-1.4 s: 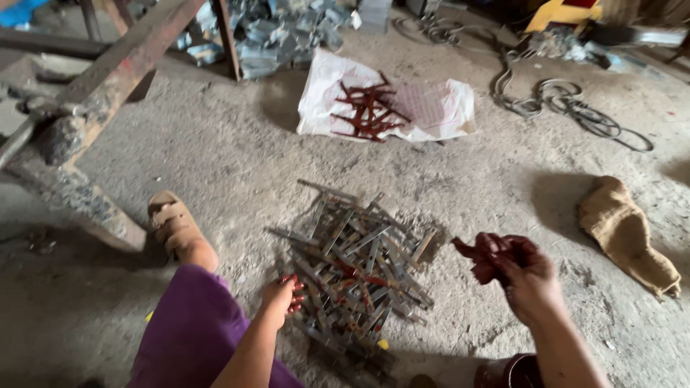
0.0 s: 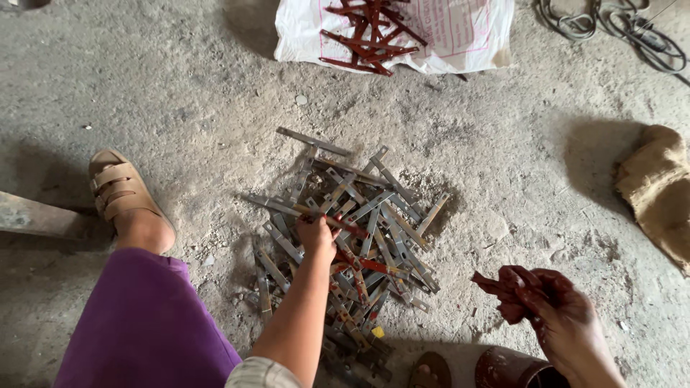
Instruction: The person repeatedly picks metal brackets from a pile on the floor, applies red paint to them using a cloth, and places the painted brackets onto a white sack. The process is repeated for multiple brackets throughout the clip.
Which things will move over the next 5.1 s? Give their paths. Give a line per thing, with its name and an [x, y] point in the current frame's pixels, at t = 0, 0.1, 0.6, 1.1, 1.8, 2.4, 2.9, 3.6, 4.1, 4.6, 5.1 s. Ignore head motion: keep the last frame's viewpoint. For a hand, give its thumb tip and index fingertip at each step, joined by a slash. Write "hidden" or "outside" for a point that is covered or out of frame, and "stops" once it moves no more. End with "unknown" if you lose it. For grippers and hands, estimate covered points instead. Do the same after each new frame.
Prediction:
H-shaped metal bracket: [336, 195] [341, 208] [310, 274] [308, 277] [307, 275] [312, 276] [309, 279] [312, 272] [315, 265] stops
red paint-soaked cloth: [511, 291] [514, 294] [431, 293] [360, 267] [361, 314] [312, 278] [349, 269] [333, 271] [287, 273] [289, 270] [318, 345]
left hand: [324, 213]/[317, 209] [318, 222]/[316, 216] [268, 271]/[262, 268] [271, 279]/[257, 275] [268, 275]/[258, 275] [271, 293]/[271, 276] [275, 290]/[278, 281] [277, 288]/[279, 274] [290, 290]/[296, 261] [292, 285]/[297, 263] [285, 266]/[291, 261]
right hand: [525, 288]/[521, 278] [525, 289]/[520, 280] [432, 296]/[433, 285] [355, 271]/[352, 265] [359, 317]/[355, 304] [315, 281]/[304, 273] [345, 272]/[343, 263] [340, 271]/[335, 260] [295, 278]/[287, 266] [297, 275]/[288, 267] [317, 353]/[305, 351]

